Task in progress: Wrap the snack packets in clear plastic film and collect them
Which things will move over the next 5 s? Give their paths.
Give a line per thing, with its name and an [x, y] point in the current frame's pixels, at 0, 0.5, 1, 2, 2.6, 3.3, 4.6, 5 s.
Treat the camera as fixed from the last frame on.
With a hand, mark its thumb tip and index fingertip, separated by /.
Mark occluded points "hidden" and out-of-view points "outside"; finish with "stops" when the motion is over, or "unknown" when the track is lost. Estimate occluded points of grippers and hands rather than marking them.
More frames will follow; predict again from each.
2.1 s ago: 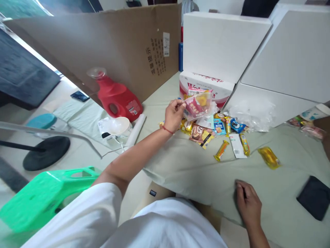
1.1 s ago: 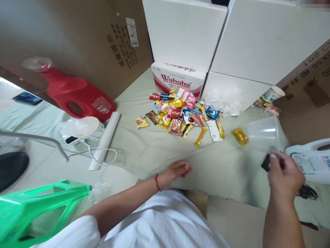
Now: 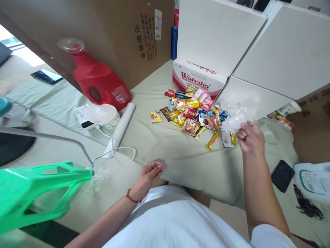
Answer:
clear plastic film sheet: [235, 125] [197, 159] [209, 153] [203, 155] [208, 159] [207, 156] [194, 165] [200, 175]
crumpled clear plastic film sheet: hidden [181, 168] [172, 170] [179, 172] [188, 170] hidden [166, 174] [170, 177]
left hand: [164, 165]/[163, 169] [187, 158]/[186, 156] [182, 154]/[181, 155] [188, 152]/[185, 155] [201, 156]/[195, 155] unknown
right hand: [240, 124]/[247, 122] [204, 158]/[205, 156] [217, 159]/[216, 156] [216, 160]/[215, 159] [235, 169]/[234, 172] [213, 179]/[212, 183] [215, 164]/[216, 165] [211, 162]/[212, 165]

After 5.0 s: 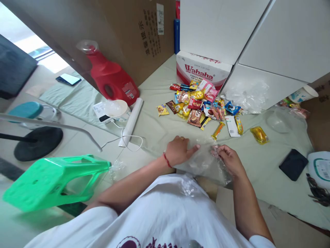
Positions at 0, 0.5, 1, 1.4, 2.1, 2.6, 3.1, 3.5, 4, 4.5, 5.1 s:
clear plastic film sheet: [205, 161] [211, 166] [209, 165] [204, 150] [193, 151] [194, 156] [189, 151] [193, 152] stops
crumpled clear plastic film sheet: [176, 162] [181, 166] [185, 169] [171, 153] [163, 151] [162, 155] [177, 147] [188, 142] [244, 116] [251, 116] [251, 116]
left hand: [199, 147]/[190, 146] [202, 160]/[195, 165] [200, 158]/[197, 160] [185, 139]/[181, 143] [178, 136]/[173, 143] [178, 140]/[172, 147] [163, 141]/[162, 136] [186, 126]/[187, 131] [185, 140]/[187, 133] [185, 139]/[187, 130] [181, 139]/[184, 130]
right hand: [216, 148]/[217, 152] [218, 146]/[220, 149] [217, 141]/[218, 143] [224, 132]/[226, 134] [200, 181]/[195, 180] [209, 140]/[205, 140] [189, 121]/[187, 122] [193, 127]/[191, 121] [242, 118]/[245, 113] [220, 190]/[215, 192] [225, 170]/[219, 168]

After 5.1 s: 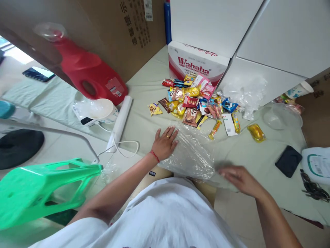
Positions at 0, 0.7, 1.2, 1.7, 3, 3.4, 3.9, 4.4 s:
clear plastic film sheet: [192, 152] [192, 152] [192, 152] [192, 152] [192, 152] [192, 152] [186, 152] [184, 147]
small pink snack packet: hidden [234, 105] [214, 107] [209, 125] [199, 144] [181, 146] [184, 146] [184, 146]
left hand: [177, 141]/[179, 131] [176, 140]/[178, 131] [175, 140]/[178, 132] [176, 140]/[178, 131] [176, 145]/[176, 133] [169, 143]/[173, 133] [155, 169]/[164, 162] [159, 142]/[159, 146]
right hand: [224, 172]/[217, 171] [236, 106]/[234, 105] [213, 116]/[214, 109] [213, 135]/[210, 131] [201, 143]/[199, 141] [181, 153]/[176, 149] [196, 182]/[191, 168] [205, 152]/[203, 152]

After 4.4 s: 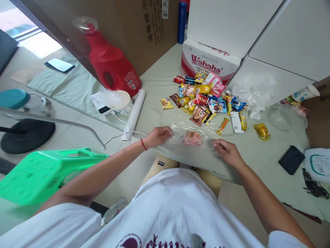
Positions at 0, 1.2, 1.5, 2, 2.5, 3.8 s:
clear plastic film sheet: [193, 140] [200, 140] [198, 141] [190, 145] [188, 145] [203, 154]
small pink snack packet: [193, 138] [196, 142] [195, 143] [191, 147] [191, 146] [199, 151]
left hand: [171, 134]/[171, 137] [191, 142]/[196, 139] [191, 144]/[196, 141] [185, 146]/[195, 147] [174, 139]/[180, 140] [194, 144]/[194, 144]
right hand: [214, 145]/[211, 146] [204, 127]/[204, 125] [202, 130]/[203, 132] [198, 151]/[193, 152] [199, 158]/[193, 163] [212, 150]/[209, 144]

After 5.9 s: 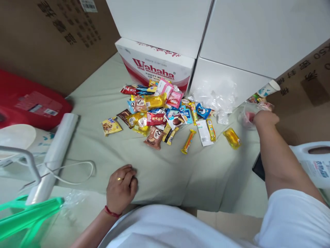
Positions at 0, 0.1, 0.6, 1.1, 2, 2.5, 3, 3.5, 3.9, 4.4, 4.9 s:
crumpled clear plastic film sheet: [223, 118] [223, 118] [203, 134] [156, 178] [157, 182] [165, 172] [158, 171] [159, 176] [156, 183] [154, 179] [156, 185]
left hand: [133, 177]/[136, 175] [133, 178]/[136, 175] [131, 179]/[136, 178] [143, 178]/[145, 176] [153, 184]/[153, 183] [161, 189]/[160, 184] [153, 181]/[152, 186] [146, 189]/[147, 190] [141, 186]/[142, 189] [148, 173]/[151, 178] [148, 170]/[152, 176]
right hand: [255, 112]/[262, 113] [257, 110]/[260, 111] [204, 134]/[206, 136] [173, 172]/[172, 169] [158, 181]/[166, 177] [168, 173]/[174, 171] [154, 187]/[158, 184] [163, 177]/[169, 170] [163, 174]/[167, 175] [172, 175]/[174, 169] [156, 182]/[160, 176]

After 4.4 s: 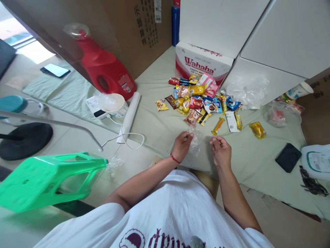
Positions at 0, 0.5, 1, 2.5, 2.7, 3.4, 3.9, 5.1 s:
crumpled clear plastic film sheet: [195, 141] [196, 146] [197, 143] [205, 149] [202, 150] [198, 154] [191, 153] [192, 147]
left hand: [194, 134]/[194, 140] [193, 134]/[193, 139] [192, 134]/[190, 137] [192, 132]/[192, 131] [203, 138]/[197, 140] [185, 137]/[182, 147] [165, 152]/[162, 147] [168, 147]/[170, 147]
right hand: [212, 137]/[211, 137] [200, 140]/[200, 140] [210, 139]/[210, 137] [199, 152]/[196, 150] [206, 153]/[202, 152] [207, 157]/[208, 147] [214, 133]/[213, 138] [196, 119]/[197, 122]

